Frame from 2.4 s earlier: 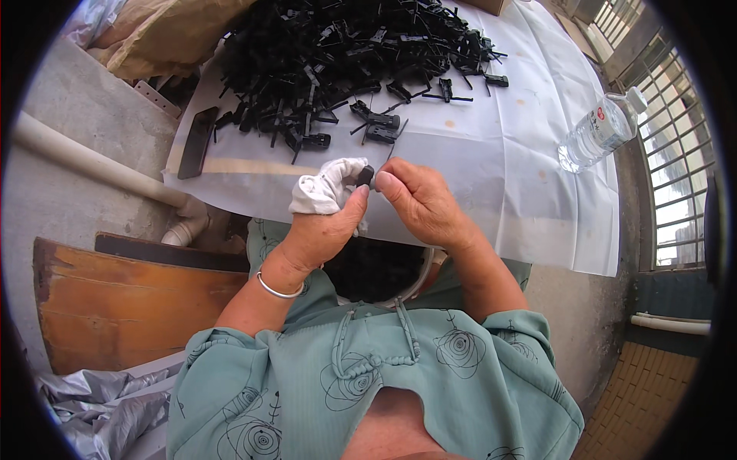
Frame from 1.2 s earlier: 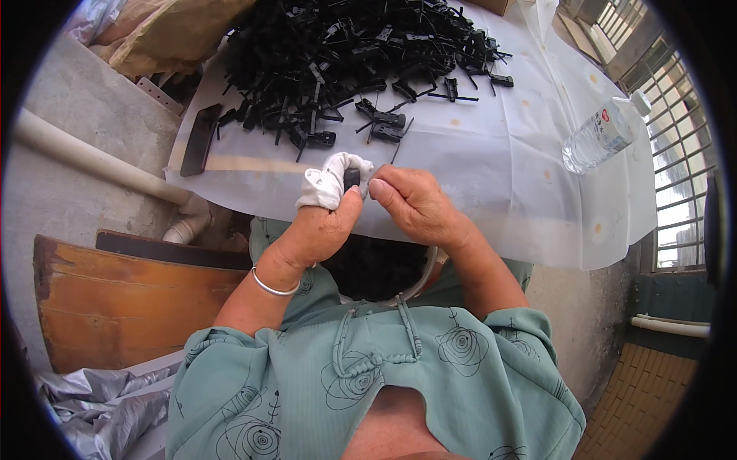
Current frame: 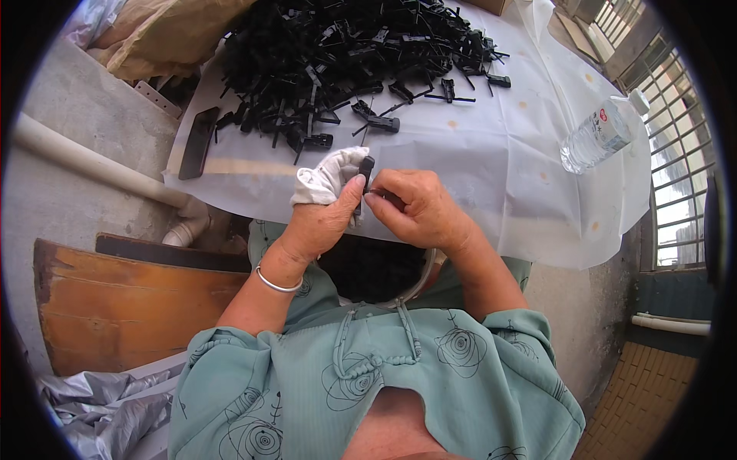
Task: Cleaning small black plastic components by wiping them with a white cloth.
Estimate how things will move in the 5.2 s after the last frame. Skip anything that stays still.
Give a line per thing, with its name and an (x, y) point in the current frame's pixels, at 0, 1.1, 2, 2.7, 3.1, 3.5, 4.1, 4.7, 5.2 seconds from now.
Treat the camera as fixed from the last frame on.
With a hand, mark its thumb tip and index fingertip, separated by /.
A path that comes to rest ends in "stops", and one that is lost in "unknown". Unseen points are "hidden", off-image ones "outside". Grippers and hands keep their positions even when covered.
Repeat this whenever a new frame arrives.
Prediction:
white cloth: (324, 179) (302, 184) (315, 189) (298, 186) (307, 177) (304, 189) (294, 181) (308, 187) (301, 216)
small black plastic component: (365, 171) (334, 172) (342, 185) hidden hidden hidden hidden hidden hidden
small black plastic component: (383, 123) (383, 123) (383, 123) (374, 131) (341, 178) (341, 172) (320, 169) (331, 181) (319, 213)
left hand: (362, 176)/(363, 157) (344, 181)/(340, 154) (354, 198)/(362, 176) (332, 185)/(338, 174) (341, 171)/(350, 163) (346, 185)/(344, 158) (332, 176)/(331, 155) (345, 193)/(352, 170) (337, 220)/(337, 187)
right hand: (372, 202)/(377, 193) (369, 184)/(370, 190) (360, 187)/(366, 193) (386, 140)/(389, 124) (354, 204)/(348, 179) (358, 173)/(366, 184) (359, 188)/(360, 186) (351, 187)/(361, 191) (335, 198)/(350, 203)

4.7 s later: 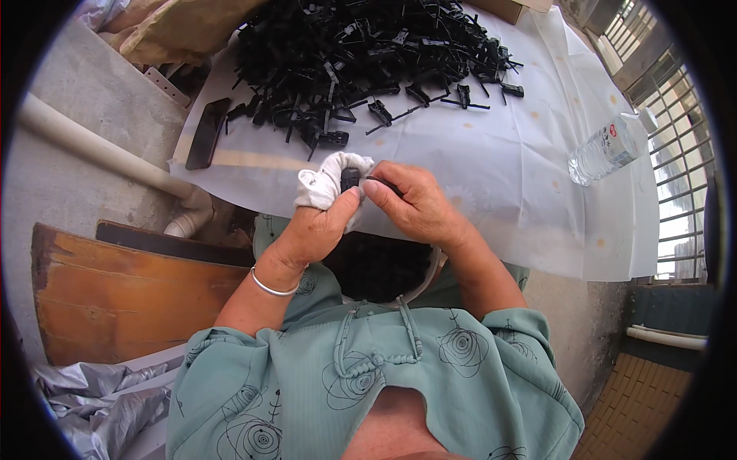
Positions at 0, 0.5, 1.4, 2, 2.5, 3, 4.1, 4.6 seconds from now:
white cloth: (322, 184) (313, 212) (306, 220) (288, 202) (309, 207) (308, 211) (320, 198) (319, 198)
small black plastic component: (350, 179) (337, 210) hidden hidden hidden hidden hidden hidden
small black plastic component: hidden hidden (366, 223) (329, 185) (340, 193) (339, 196) (347, 188) (346, 188)
left hand: (359, 192)/(368, 169) (350, 219)/(351, 185) (347, 238)/(353, 207) (332, 206)/(334, 178) (339, 203)/(339, 176) (339, 199)/(340, 176) (346, 198)/(354, 178) (346, 201)/(357, 183)
right hand: (366, 186)/(375, 191) (349, 196)/(363, 202) (363, 238)/(362, 210) (340, 183)/(355, 187) (344, 186)/(349, 204) (346, 187)/(346, 208) (351, 192)/(362, 204) (352, 194)/(361, 211)

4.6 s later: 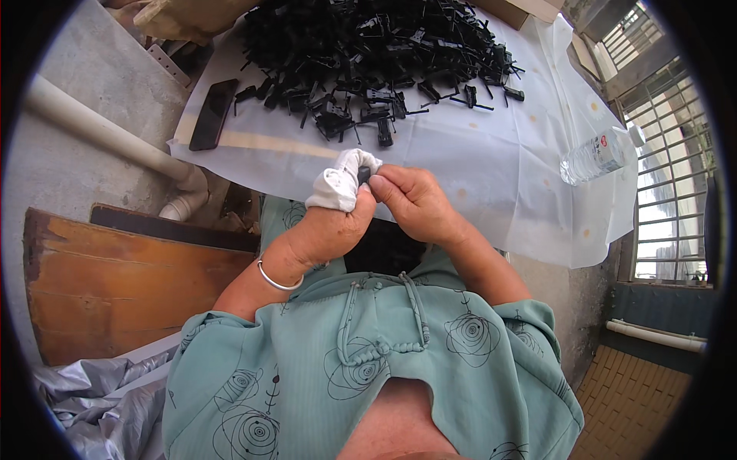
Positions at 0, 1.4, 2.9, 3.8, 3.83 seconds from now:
white cloth: (339, 183) (329, 173) (338, 176) (344, 157) (345, 158)
small black plastic component: (385, 132) (372, 166) (364, 173) hidden hidden
small black plastic component: (400, 106) (400, 106) (400, 106) (383, 145) (381, 150)
left hand: (365, 187)/(375, 170) (367, 169)/(372, 156) (369, 185)/(377, 167) (378, 158)/(375, 138) (380, 158)/(378, 138)
right hand: (370, 181)/(376, 196) (370, 184)/(381, 175) (377, 178)/(385, 184) (407, 177)/(407, 174) (404, 182)/(402, 179)

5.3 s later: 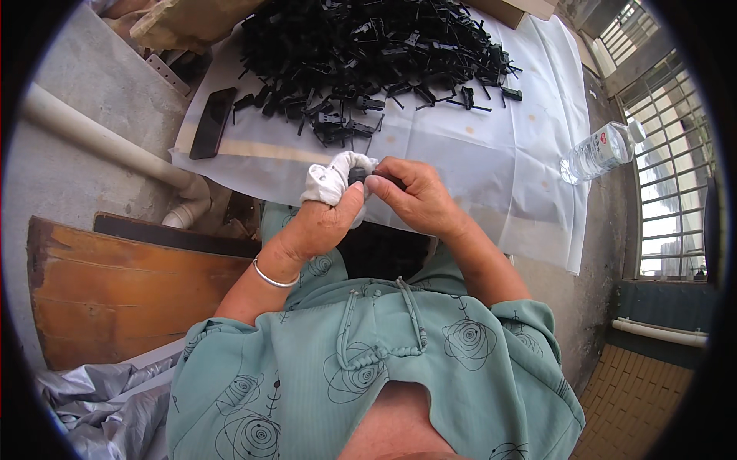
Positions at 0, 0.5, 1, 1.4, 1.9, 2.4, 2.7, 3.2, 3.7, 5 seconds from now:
white cloth: (329, 179) (317, 192) (303, 162) (310, 162) (307, 175) (313, 187) (316, 190) (294, 175) (309, 179) (298, 185)
small black plastic component: (357, 177) (349, 193) hidden hidden hidden hidden hidden hidden hidden hidden
small black plastic component: (359, 130) (359, 130) (343, 143) (345, 157) (342, 162) (339, 174) (340, 178) (323, 168) (330, 175) (320, 179)
left hand: (362, 189)/(372, 175) (354, 194)/(355, 170) (328, 151)/(330, 147) (342, 158)/(350, 150) (346, 177)/(347, 157) (345, 186)/(344, 164) (344, 184)/(344, 163) (328, 175)/(325, 150) (337, 183)/(345, 158) (329, 187)/(340, 168)
right hand: (370, 180)/(376, 185) (360, 158)/(367, 165) (345, 134)/(355, 132) (343, 172)/(354, 172) (349, 163)/(357, 175) (347, 170)/(347, 188) (347, 173)/(349, 188) (358, 181)/(358, 175) (352, 184)/(355, 181) (352, 162)/(360, 169)

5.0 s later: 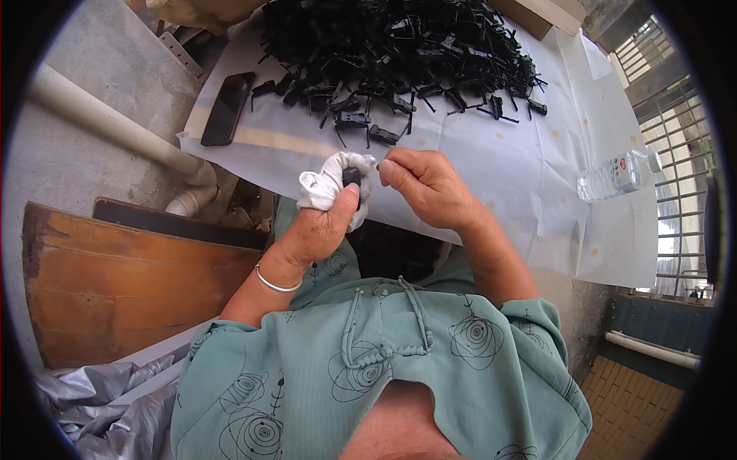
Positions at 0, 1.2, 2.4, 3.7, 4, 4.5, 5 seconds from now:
white cloth: (325, 183) (321, 170) (332, 184) (327, 175) (318, 183) (312, 164) (314, 169)
small black plastic component: (383, 135) (374, 150) (363, 169) (350, 167) (357, 192) hidden hidden
small black plastic component: (352, 120) (352, 120) (352, 120) (352, 120) (352, 120) (353, 150) (352, 159)
left hand: (357, 188)/(370, 168) (360, 164)/(356, 147) (368, 179)/(367, 151) (355, 178)/(361, 158) (354, 183)/(355, 159) (349, 155)/(350, 141) (349, 163)/(354, 148)
right hand: (382, 163)/(389, 171) (381, 153)/(389, 155) (367, 168)/(372, 185) (357, 170)/(365, 183) (363, 145)/(374, 146) (360, 162)/(366, 156) (353, 157)/(363, 150)

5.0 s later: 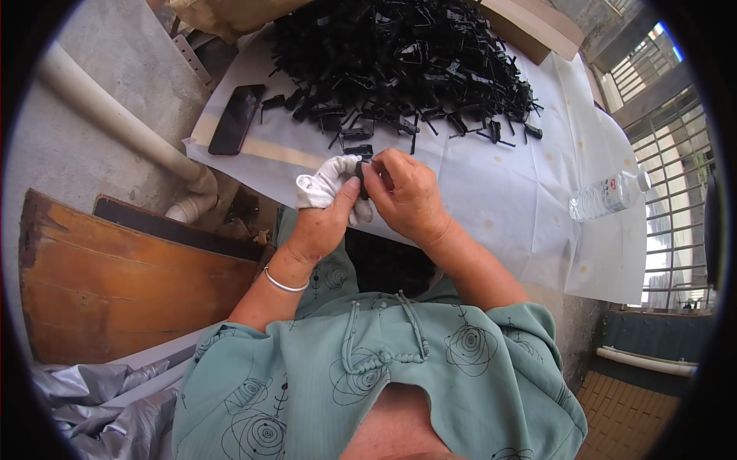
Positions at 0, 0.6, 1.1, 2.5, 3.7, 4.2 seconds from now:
white cloth: (324, 184) (327, 196) (322, 182) (339, 179) (352, 182) (334, 164)
small black plastic component: (362, 177) (355, 185) (346, 177) hidden hidden hidden
small black plastic component: (358, 151) (358, 151) (358, 151) (379, 174) (382, 172) (359, 160)
left hand: (359, 180)/(363, 167) (360, 188)/(360, 168) (352, 183)/(358, 159) (371, 184)/(375, 159) (387, 184)/(387, 160) (369, 167)/(372, 147)
right hand: (363, 175)/(372, 169) (361, 179)/(366, 195) (372, 188)/(373, 181) (386, 185)/(383, 164) (388, 171)/(392, 184) (396, 189)/(395, 182)

